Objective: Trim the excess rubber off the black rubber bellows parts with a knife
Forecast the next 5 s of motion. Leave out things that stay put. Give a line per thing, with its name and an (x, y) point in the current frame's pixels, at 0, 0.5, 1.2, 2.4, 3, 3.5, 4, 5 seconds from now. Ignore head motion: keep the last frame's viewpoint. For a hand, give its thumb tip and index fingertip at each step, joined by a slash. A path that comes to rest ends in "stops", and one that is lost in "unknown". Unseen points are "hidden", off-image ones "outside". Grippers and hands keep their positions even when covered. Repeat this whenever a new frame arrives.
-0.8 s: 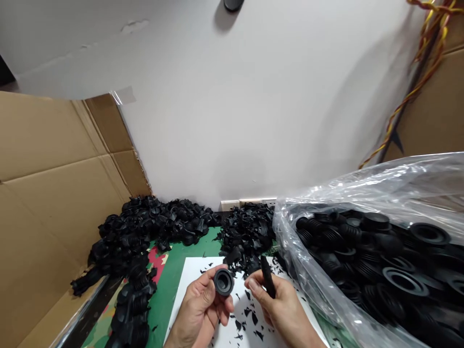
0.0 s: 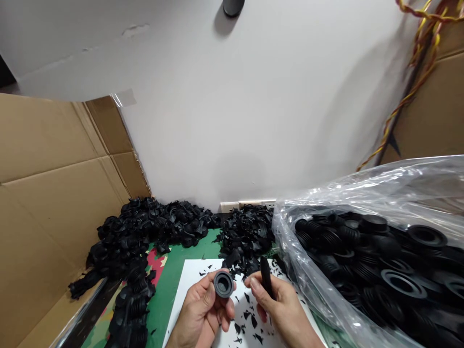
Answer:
black-handled trimming knife: (266, 277) (264, 279) (256, 289) (292, 262) (276, 290) (276, 306) (275, 310) (271, 297)
black rubber bellows part: (223, 284) (224, 288) (232, 296) (226, 300) (227, 301) (228, 304) (230, 307) (230, 308)
left hand: (221, 283)/(228, 272) (225, 288)/(226, 275) (241, 306)/(236, 281) (227, 301)/(226, 293) (229, 300)/(229, 300) (230, 301)/(230, 301) (232, 305)/(232, 306) (240, 306)/(235, 311)
right hand: (247, 275)/(247, 289) (245, 277)/(242, 292) (235, 297)/(242, 309) (275, 261)/(259, 260) (247, 295)/(245, 292) (241, 303)/(241, 308) (245, 301)/(244, 315) (241, 303)/(240, 301)

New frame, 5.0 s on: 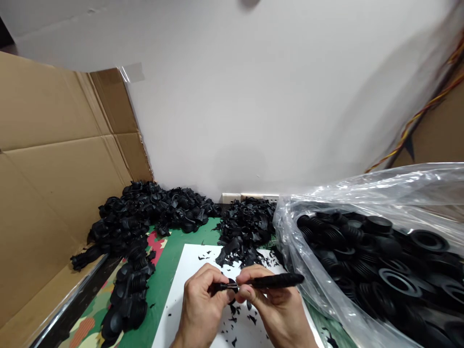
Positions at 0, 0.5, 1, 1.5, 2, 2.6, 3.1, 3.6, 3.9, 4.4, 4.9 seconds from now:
black-handled trimming knife: (270, 281) (286, 269) (275, 278) (287, 266) (271, 265) (256, 272) (259, 267) (258, 267) (258, 267) (276, 278) (276, 296)
black rubber bellows part: (228, 289) (233, 294) (232, 289) (228, 284) (226, 282) (232, 278) (232, 282) (233, 282) (226, 283) (224, 283) (227, 286)
left hand: (237, 288)/(233, 292) (236, 291)/(236, 292) (235, 289)/(234, 287) (233, 288)/(232, 278) (232, 288)/(228, 275) (240, 285)/(230, 265) (241, 296)/(233, 271) (237, 288)/(240, 276) (232, 283)/(234, 281) (229, 280)/(233, 281) (232, 285)/(236, 284)
right hand: (240, 285)/(238, 283) (252, 268)/(251, 271) (245, 282)/(243, 281) (259, 265)/(258, 268) (247, 266)/(247, 274) (233, 282)/(241, 294) (238, 274)/(248, 288) (240, 274)/(248, 290) (239, 270)/(240, 286) (246, 282)/(242, 276) (243, 286)/(240, 293)

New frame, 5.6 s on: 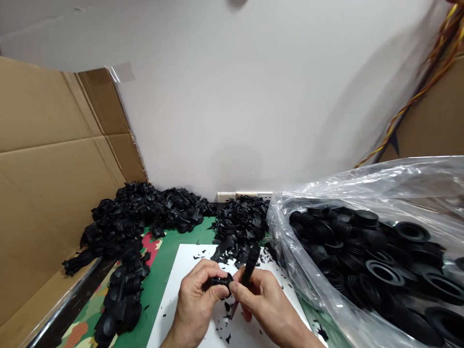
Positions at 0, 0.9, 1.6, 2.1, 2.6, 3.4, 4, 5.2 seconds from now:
black-handled trimming knife: (247, 271) (249, 272) (268, 268) (266, 272) (284, 257) (280, 262) (269, 268) (284, 272)
left hand: (230, 285)/(229, 279) (227, 283)/(227, 284) (222, 282)/(224, 287) (223, 282)/(225, 286) (224, 282)/(226, 288) (222, 282)/(224, 287) (222, 278)/(223, 284) (224, 282)/(225, 290)
right hand: (227, 279)/(234, 292) (229, 279)/(239, 295) (242, 275)/(241, 273) (237, 276)/(237, 277) (259, 255)/(257, 257) (255, 264)/(252, 263) (242, 272)/(241, 276) (256, 265)/(252, 274)

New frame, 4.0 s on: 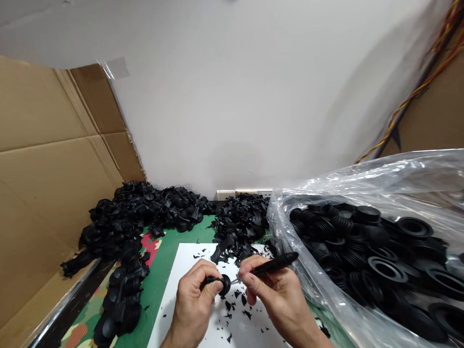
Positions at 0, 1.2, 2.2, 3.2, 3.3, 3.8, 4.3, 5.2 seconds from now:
black-handled trimming knife: (269, 267) (285, 271) (270, 275) (274, 269) (273, 269) (237, 262) (244, 272) (223, 285)
left hand: (221, 278)/(223, 284) (224, 282)/(225, 290) (225, 283)/(230, 289) (225, 283)/(229, 289) (224, 282)/(227, 288) (223, 282)/(227, 283) (218, 277)/(221, 284) (215, 286)/(229, 297)
right hand: (242, 271)/(241, 276) (256, 264)/(252, 274) (243, 279)/(240, 280) (248, 275)/(244, 275) (247, 275)/(243, 275) (230, 274)/(228, 274) (227, 282)/(225, 289) (243, 299)/(237, 307)

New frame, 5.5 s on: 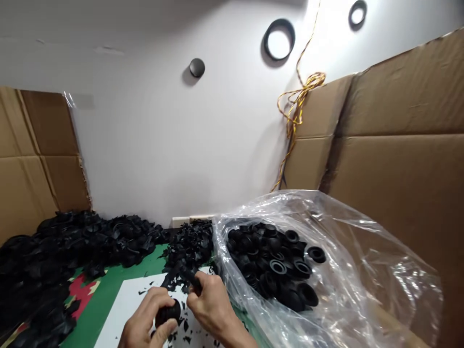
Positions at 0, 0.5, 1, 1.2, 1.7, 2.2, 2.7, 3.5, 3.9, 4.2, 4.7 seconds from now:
black-handled trimming knife: (193, 280) (199, 282) (205, 283) (207, 284) (204, 286) (221, 275) (221, 273) outside (169, 271) (159, 276) (129, 315)
black rubber bellows part: (168, 313) (250, 235) hidden hidden hidden hidden hidden hidden hidden hidden hidden
strip of untrimmed black rubber bellows: (47, 324) (47, 324) (47, 324) (47, 324) (47, 324) (47, 324) (47, 324) (47, 324) (47, 324) (47, 324) outside
left hand: (169, 311)/(170, 305) (251, 233)/(260, 226) (191, 302)/(203, 299) outside outside (203, 329)/(206, 319) (199, 303)/(204, 291) (176, 269)/(186, 255) (130, 273)/(137, 264) (20, 328)/(31, 331) outside

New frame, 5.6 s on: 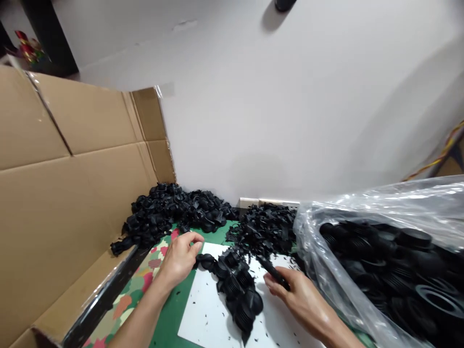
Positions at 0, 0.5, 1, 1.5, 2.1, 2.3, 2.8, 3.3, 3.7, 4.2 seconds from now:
black-handled trimming knife: (273, 273) (262, 291) (253, 238) (309, 246) (292, 276) (289, 274) (291, 253) (291, 272) (282, 294) (287, 269)
strip of untrimmed black rubber bellows: (234, 285) (235, 283) (227, 251) (232, 259) (230, 265) stops
left hand: (200, 244)/(206, 246) (190, 261)/(190, 254) (200, 254)/(195, 229) (239, 267)/(231, 261) (249, 283)/(239, 279) (251, 285)/(239, 281) (248, 285)/(237, 282) (255, 287)/(239, 280) (257, 290)/(244, 284) (244, 277)/(230, 275)
right hand: (264, 276)/(268, 287) (264, 300)/(259, 295) (255, 242)/(251, 236) (283, 245)/(274, 246) (265, 270)/(265, 271) (263, 272)/(261, 278) (271, 251)/(272, 259) (264, 271)/(262, 270) (269, 271)/(263, 277) (268, 266)/(265, 269)

